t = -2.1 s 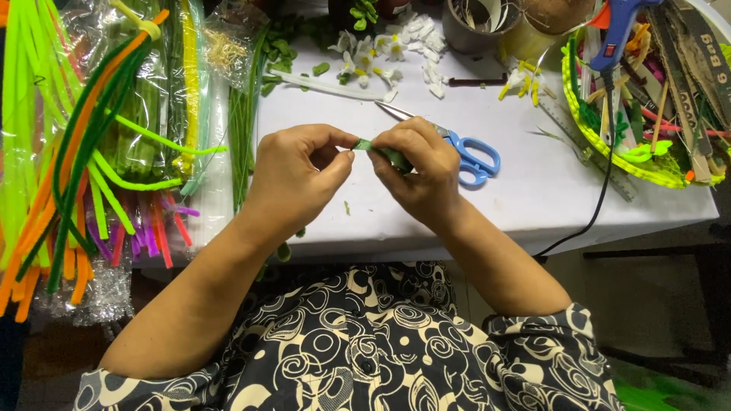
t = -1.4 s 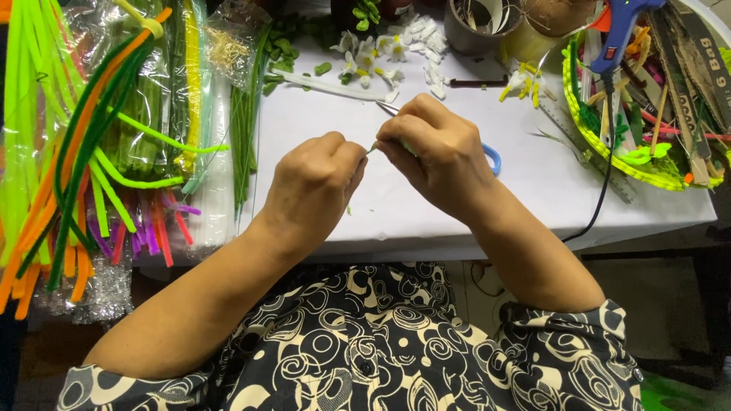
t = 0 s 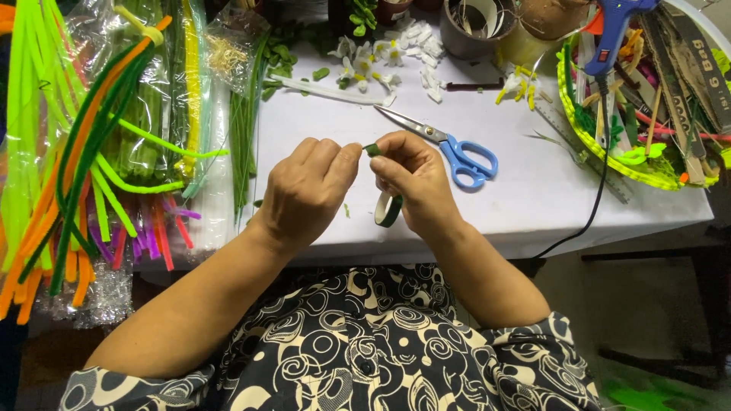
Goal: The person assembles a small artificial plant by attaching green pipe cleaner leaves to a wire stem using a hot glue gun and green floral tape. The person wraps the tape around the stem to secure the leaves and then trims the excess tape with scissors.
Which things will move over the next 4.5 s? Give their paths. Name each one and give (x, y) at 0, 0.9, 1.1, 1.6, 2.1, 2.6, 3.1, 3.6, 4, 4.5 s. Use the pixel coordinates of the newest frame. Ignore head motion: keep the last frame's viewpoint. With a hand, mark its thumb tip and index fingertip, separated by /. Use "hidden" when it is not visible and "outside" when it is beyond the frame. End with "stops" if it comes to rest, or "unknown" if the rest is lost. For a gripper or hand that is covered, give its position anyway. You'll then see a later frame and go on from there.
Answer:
green floral tape roll: (388, 209) (407, 172) (412, 163) (409, 187) (403, 203) (391, 208) (381, 193) (381, 183) (359, 158) (369, 146)
wire stem with green leaves: (361, 148) (260, 192) (255, 173) (252, 163) (256, 188) (271, 205) (273, 219) (342, 153) (336, 132) (305, 186)
left hand: (355, 144)/(353, 155) (338, 142)/(343, 164) (338, 144)/(339, 167) (341, 146)/(348, 162) (343, 143)/(346, 156) (353, 146)/(353, 162) (357, 155)/(360, 160) (337, 153)/(349, 147) (330, 134)/(341, 128) (351, 118)/(363, 115)
right hand: (374, 160)/(372, 150) (381, 158)/(382, 156) (377, 154)/(372, 145) (367, 158)/(367, 155) (370, 164)/(362, 160) (369, 154)/(367, 158) (372, 147)/(369, 160) (408, 137)/(393, 131) (479, 180)/(492, 167) (474, 184)/(465, 182)

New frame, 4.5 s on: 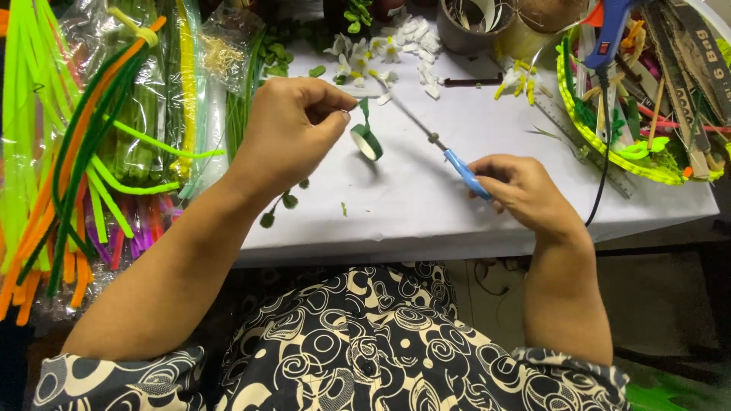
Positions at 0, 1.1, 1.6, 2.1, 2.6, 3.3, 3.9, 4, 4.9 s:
green floral tape roll: (367, 143) (338, 123) (339, 122) stops
wire stem with green leaves: (299, 183) (305, 209) (311, 208) (304, 184) (354, 100) (365, 50) (369, 41) (367, 39) outside
blue-handled scissors: (443, 148) (328, 216) (329, 214) (440, 144) (431, 120) (428, 109) stops
left hand: (344, 113)/(356, 111) (300, 153)/(298, 139) (305, 151)/(302, 141) (281, 122)/(274, 107) (319, 38)/(312, 24) (336, 34)/(334, 31) (332, 29)/(338, 26) (328, 19)/(336, 18) outside
right hand: (472, 180)/(462, 177) (328, 258)/(332, 260) (327, 260)/(331, 262) (468, 176)/(467, 153) (464, 129)/(459, 124) (363, 49)/(366, 51) (376, 33)/(376, 41) (373, 34)/(371, 40) outside

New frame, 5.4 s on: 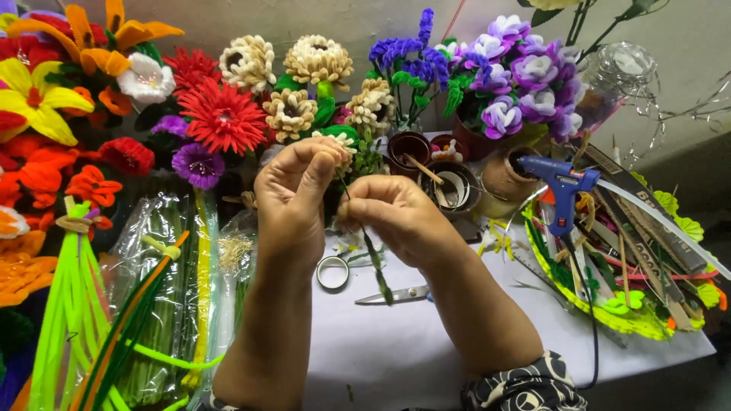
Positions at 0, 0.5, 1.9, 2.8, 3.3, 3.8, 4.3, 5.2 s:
wire stem with green leaves: (365, 234) (371, 237) (348, 194) (355, 228) (367, 186) (356, 195) (363, 190) (317, 130)
left hand: (329, 154)/(334, 163) (326, 161)/(332, 169) (355, 173)/(347, 163) (381, 187)/(382, 181) (374, 179)/(375, 176) (380, 181)/(378, 182) (378, 179)/(381, 178) (322, 151)/(325, 156)
right hand: (349, 204)/(340, 211) (348, 211)/(350, 215) (381, 161)/(379, 150) (385, 160)/(388, 156) (379, 158)/(381, 154) (379, 166)/(386, 174) (386, 155)/(383, 170) (364, 160)/(359, 146)

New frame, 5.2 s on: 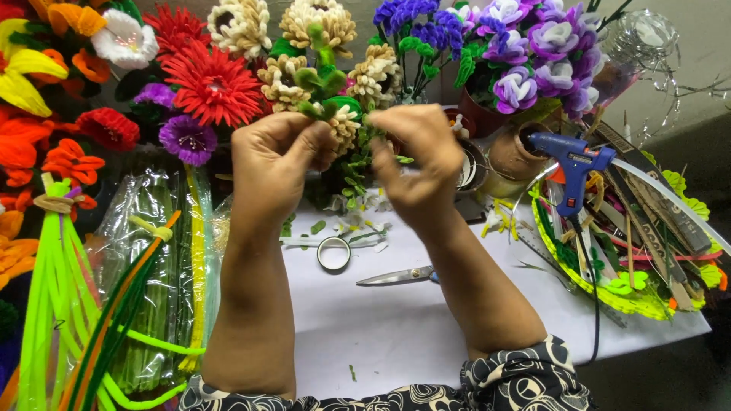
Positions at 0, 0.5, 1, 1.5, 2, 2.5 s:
wire stem with green leaves: (320, 100) (391, 137) (391, 137) (391, 138) (389, 139) (398, 144)
left hand: (326, 123)/(328, 129) (394, 162)/(388, 153) (394, 159)/(388, 152) (393, 161)/(388, 155) (385, 159)/(383, 151) (396, 170)/(398, 152)
right hand: (374, 134)/(368, 118) (385, 131)/(391, 123) (388, 124)/(398, 125) (389, 127)/(402, 116) (390, 128)/(396, 119) (409, 115)/(417, 107)

